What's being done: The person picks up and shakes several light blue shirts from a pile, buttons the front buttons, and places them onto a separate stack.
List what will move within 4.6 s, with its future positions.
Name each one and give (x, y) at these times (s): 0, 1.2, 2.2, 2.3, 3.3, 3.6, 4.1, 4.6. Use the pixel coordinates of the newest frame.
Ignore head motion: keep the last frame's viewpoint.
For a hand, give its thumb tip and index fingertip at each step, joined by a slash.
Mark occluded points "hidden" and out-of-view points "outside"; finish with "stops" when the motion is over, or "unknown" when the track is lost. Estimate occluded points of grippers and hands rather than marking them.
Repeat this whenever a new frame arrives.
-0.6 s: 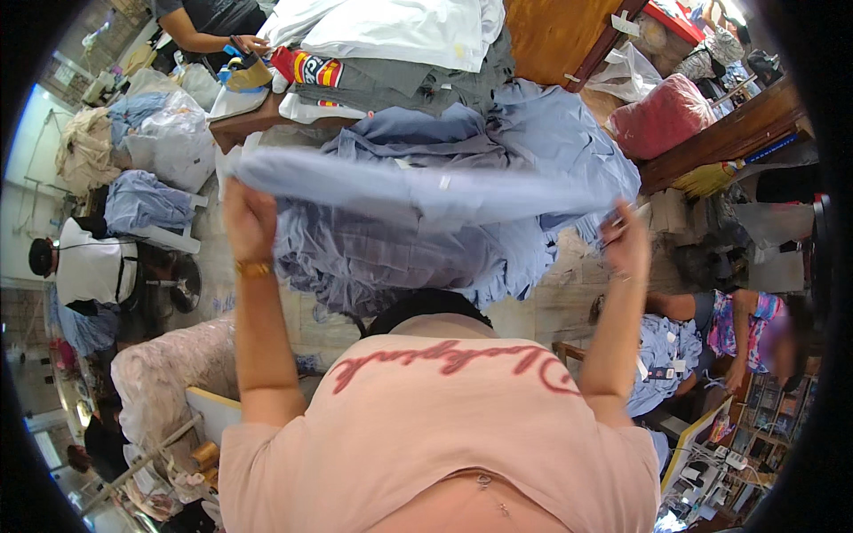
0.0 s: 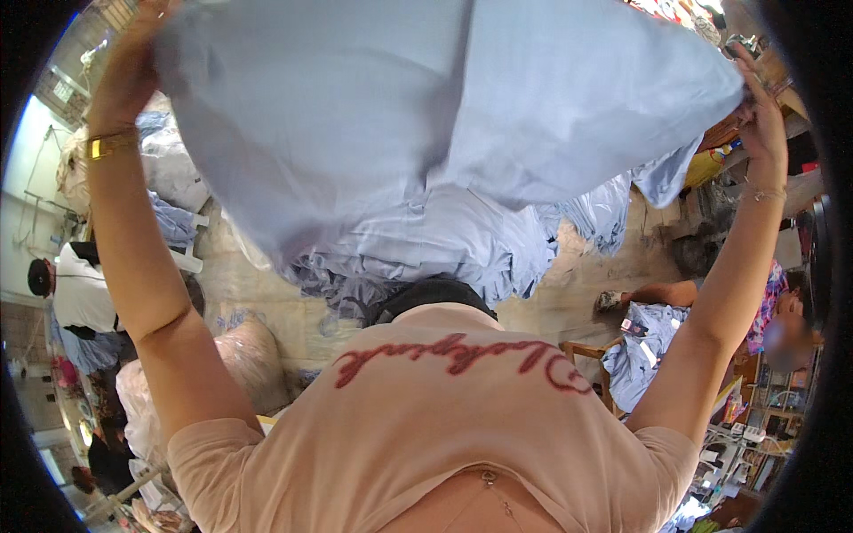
light blue button shirt: (446, 113) (410, 226) (407, 218) (406, 217) (412, 216) (409, 215) (410, 222) (412, 227)
small thread snips: hidden (537, 290) (424, 241) (423, 239) (439, 243) (447, 211) (490, 161) (488, 162)
left hand: (165, 9)/outside (309, 274)/(307, 264) (403, 229)/(403, 227) (401, 228)/(402, 225) (406, 224)/(405, 221) (387, 200)/(387, 195) (352, 168)/(349, 157) (365, 185)/(380, 172)
right hand: (737, 64)/(729, 49) (537, 289)/(540, 284) (427, 247)/(427, 234) (427, 246)/(427, 234) (434, 251)/(441, 234) (448, 220)/(451, 205) (478, 168)/(477, 162) (477, 169)/(477, 160)

